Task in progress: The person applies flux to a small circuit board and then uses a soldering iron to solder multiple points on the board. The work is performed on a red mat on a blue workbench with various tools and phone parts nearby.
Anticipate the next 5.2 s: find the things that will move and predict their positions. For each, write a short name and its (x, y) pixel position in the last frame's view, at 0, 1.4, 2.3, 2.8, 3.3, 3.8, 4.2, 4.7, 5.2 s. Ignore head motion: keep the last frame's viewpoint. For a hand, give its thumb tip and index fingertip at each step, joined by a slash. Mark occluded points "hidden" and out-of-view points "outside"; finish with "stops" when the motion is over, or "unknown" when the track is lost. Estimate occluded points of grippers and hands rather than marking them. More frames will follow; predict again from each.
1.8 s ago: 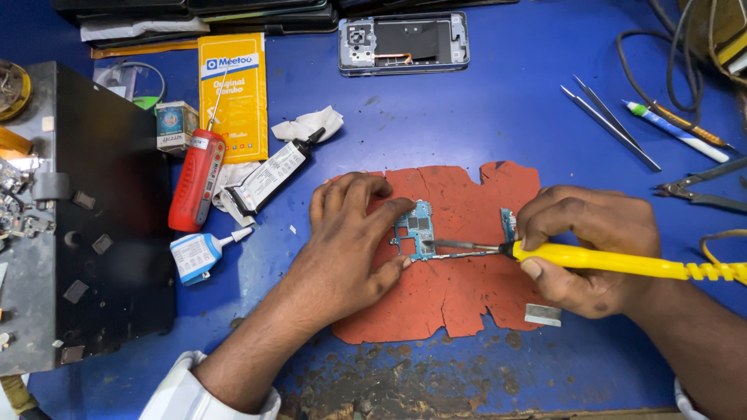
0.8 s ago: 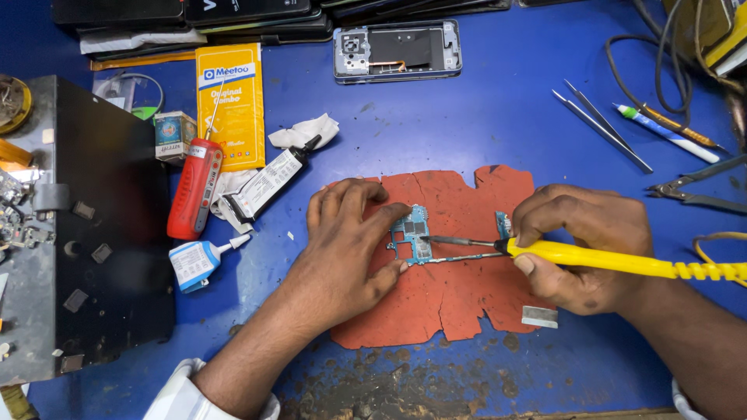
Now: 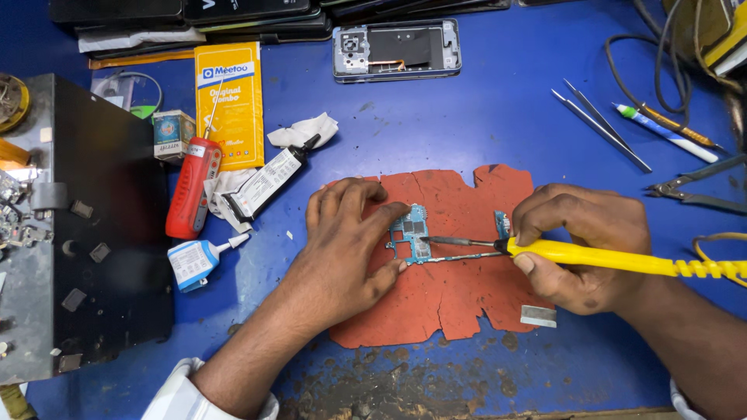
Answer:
yellow soldering iron: (587, 257) (589, 253) (589, 255) (591, 255) (590, 250) (591, 249) (606, 239) (618, 196) (591, 236)
left hand: (397, 269)/(401, 210) (397, 268)/(401, 209) (398, 269)/(401, 209) (398, 269)/(402, 208) (399, 268)/(401, 207) (400, 268)/(400, 207) (403, 264)/(391, 217) (392, 277)/(410, 234) (414, 277)/(398, 208)
right hand: (518, 248)/(529, 237) (524, 248)/(533, 235) (521, 248)/(533, 237) (527, 246)/(540, 236) (524, 240)/(545, 232) (524, 239)/(542, 233) (554, 232)/(573, 213) (628, 212)/(613, 184) (555, 229)/(568, 222)

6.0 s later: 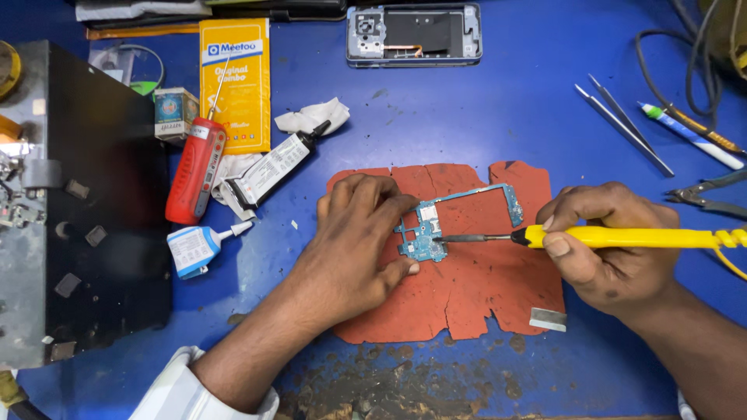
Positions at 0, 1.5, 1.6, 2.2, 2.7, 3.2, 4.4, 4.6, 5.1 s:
right hand: (549, 230)/(563, 223) (539, 232)/(550, 223) (538, 230)/(548, 221) (532, 232)/(540, 221) (534, 231)/(541, 222) (532, 233)/(539, 222) (536, 239)/(549, 227) stops

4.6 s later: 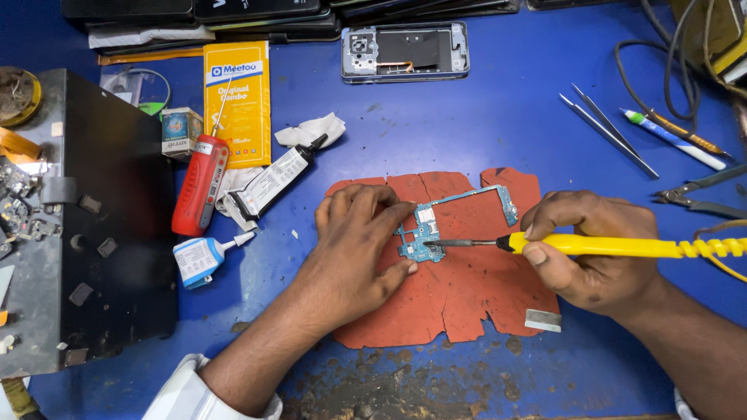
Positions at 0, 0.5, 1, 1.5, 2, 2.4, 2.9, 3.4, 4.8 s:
yellow soldering iron: (589, 245) (593, 247) (595, 249) (596, 250) (596, 249) (596, 252) (598, 251) (594, 252) (601, 256)
right hand: (527, 241)/(541, 231) (528, 241)/(542, 231) (531, 242)/(544, 232) (535, 240)/(546, 233) (535, 242)/(550, 235) (535, 243)/(549, 236) (535, 243)/(549, 236) (533, 245)/(544, 238) (547, 245)/(556, 240)

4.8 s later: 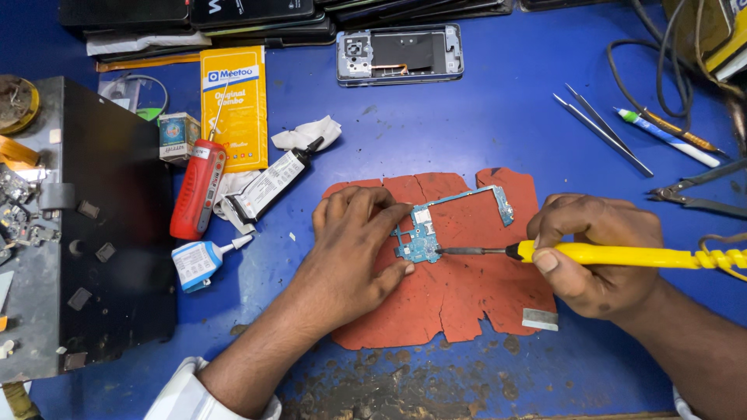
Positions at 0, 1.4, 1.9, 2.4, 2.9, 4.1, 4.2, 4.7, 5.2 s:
right hand: (543, 244)/(551, 239) (540, 248)/(548, 241) (540, 251)/(549, 241) (536, 255)/(543, 244) stops

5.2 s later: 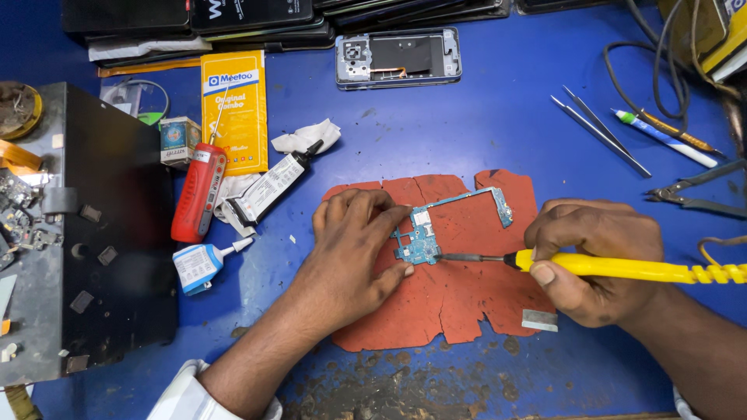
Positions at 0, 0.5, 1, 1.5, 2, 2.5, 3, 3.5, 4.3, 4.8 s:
yellow soldering iron: (593, 266) (590, 266) (590, 264) (590, 257) (592, 251) (585, 251) (585, 248) (581, 253) stops
right hand: (535, 257)/(544, 247) (532, 257)/(541, 249) (532, 257)/(544, 247) (535, 248)/(545, 238) (535, 244)/(546, 234) (526, 245)/(539, 233) (526, 240)/(539, 231) (523, 245)/(536, 235) (519, 246)/(532, 236) (524, 245)/(536, 235)

